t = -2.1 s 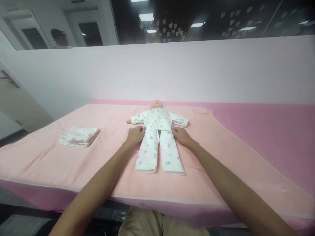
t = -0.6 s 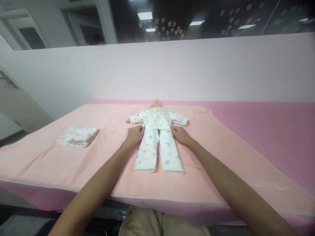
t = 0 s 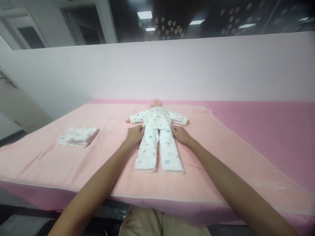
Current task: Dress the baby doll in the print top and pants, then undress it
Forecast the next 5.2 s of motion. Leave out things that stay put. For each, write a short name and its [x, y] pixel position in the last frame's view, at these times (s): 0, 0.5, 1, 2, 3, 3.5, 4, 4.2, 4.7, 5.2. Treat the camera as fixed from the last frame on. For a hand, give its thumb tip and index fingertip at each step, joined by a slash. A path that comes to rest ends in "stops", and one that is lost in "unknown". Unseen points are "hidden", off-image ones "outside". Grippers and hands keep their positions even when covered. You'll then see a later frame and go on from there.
left hand: [146, 127]/[142, 134] [146, 127]/[142, 134] [146, 127]/[142, 134] [145, 127]/[141, 134] [156, 115]/[153, 118] [155, 115]/[154, 119] [156, 115]/[155, 118] [156, 115]/[155, 118] [157, 114]/[155, 117] [155, 112]/[153, 116]
right hand: [171, 127]/[173, 134] [171, 127]/[173, 134] [171, 127]/[174, 134] [171, 127]/[174, 134] [157, 115]/[161, 119] [156, 116]/[159, 120] [156, 117]/[159, 119] [156, 117]/[159, 119] [158, 117]/[160, 117] [160, 113]/[162, 114]

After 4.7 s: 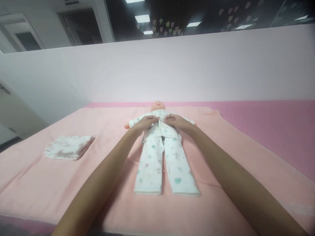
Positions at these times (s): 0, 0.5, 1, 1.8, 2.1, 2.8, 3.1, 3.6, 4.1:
left hand: [160, 119]/[158, 122] [158, 116]/[155, 120] [159, 113]/[155, 117] stops
right hand: [162, 122]/[164, 121] [164, 117]/[165, 118] [158, 115]/[162, 117] stops

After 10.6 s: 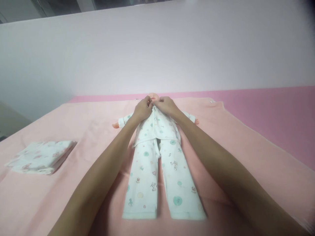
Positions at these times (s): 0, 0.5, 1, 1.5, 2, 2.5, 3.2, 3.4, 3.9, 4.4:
left hand: [152, 103]/[151, 105] [153, 102]/[152, 105] [154, 101]/[153, 104] [153, 105]/[155, 106] [153, 104]/[153, 106] [152, 103]/[148, 105] [152, 115]/[143, 107] [152, 144]/[147, 132] [150, 133]/[146, 137] [102, 141]/[102, 144]
right hand: [155, 103]/[158, 108] [156, 103]/[158, 108] [156, 102]/[157, 107] [154, 105]/[159, 103] [154, 105]/[158, 104] [154, 104]/[159, 104] [157, 113]/[160, 109] [162, 140]/[164, 133] [162, 134]/[165, 135] [215, 138]/[223, 143]

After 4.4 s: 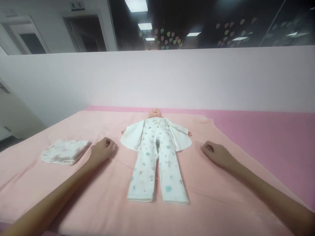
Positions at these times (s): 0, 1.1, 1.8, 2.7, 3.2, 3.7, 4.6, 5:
white print baby pants: [157, 157] [157, 157] [157, 152] [157, 160] [158, 167] [159, 169] [158, 174] [158, 177]
left hand: [114, 142]/[113, 145] [143, 122]/[144, 120] [153, 132]/[148, 124] [154, 134]/[147, 133] [153, 148]/[146, 144] [153, 159]/[151, 138] [148, 178]/[146, 153] [149, 182]/[145, 156]
right hand: [203, 146]/[210, 151] [174, 119]/[173, 115] [159, 125]/[165, 124] [163, 141]/[172, 140] [163, 151]/[168, 142] [167, 161]/[168, 139] [174, 176]/[169, 145] [175, 181]/[170, 147]

